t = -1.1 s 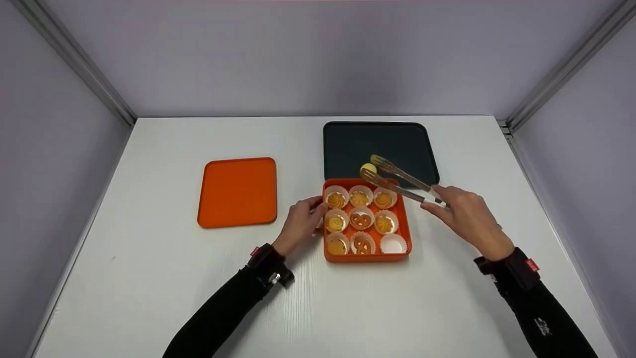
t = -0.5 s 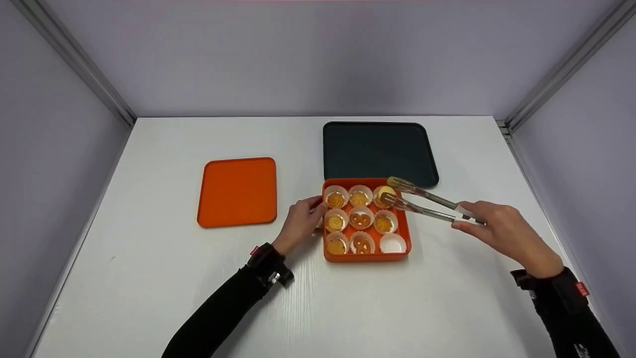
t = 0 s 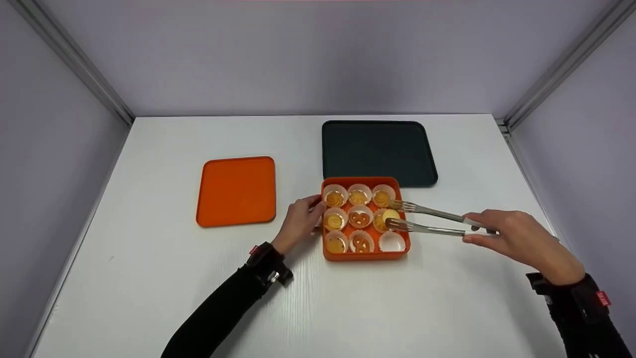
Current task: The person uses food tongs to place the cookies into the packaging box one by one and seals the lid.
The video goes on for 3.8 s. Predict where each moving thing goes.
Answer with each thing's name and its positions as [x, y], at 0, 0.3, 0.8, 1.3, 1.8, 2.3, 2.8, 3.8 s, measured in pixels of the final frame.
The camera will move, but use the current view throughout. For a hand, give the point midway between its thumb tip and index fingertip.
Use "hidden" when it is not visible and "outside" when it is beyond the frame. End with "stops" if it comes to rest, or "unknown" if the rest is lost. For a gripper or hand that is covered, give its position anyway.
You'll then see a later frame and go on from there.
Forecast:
metal food tongs: [463, 226] [466, 234] [467, 235] [460, 231] [459, 232] [457, 230] [461, 222] [442, 192]
round pale yellow cookie: [390, 217] [392, 228] [392, 238] [388, 240] stops
right hand: [464, 232] [465, 238] [461, 242] [452, 240] [453, 241] [450, 237] [456, 228] [442, 197]

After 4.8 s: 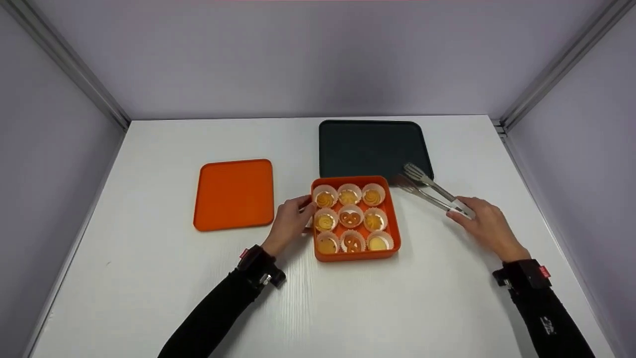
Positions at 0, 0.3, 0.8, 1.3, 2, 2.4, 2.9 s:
metal food tongs: [451, 204] [453, 216] stops
left hand: [314, 200] [314, 199] [314, 199] [311, 198] [244, 172] [202, 182] [196, 198]
right hand: [451, 207] [453, 218] [449, 221] [445, 207] [404, 195] [394, 197] [394, 197]

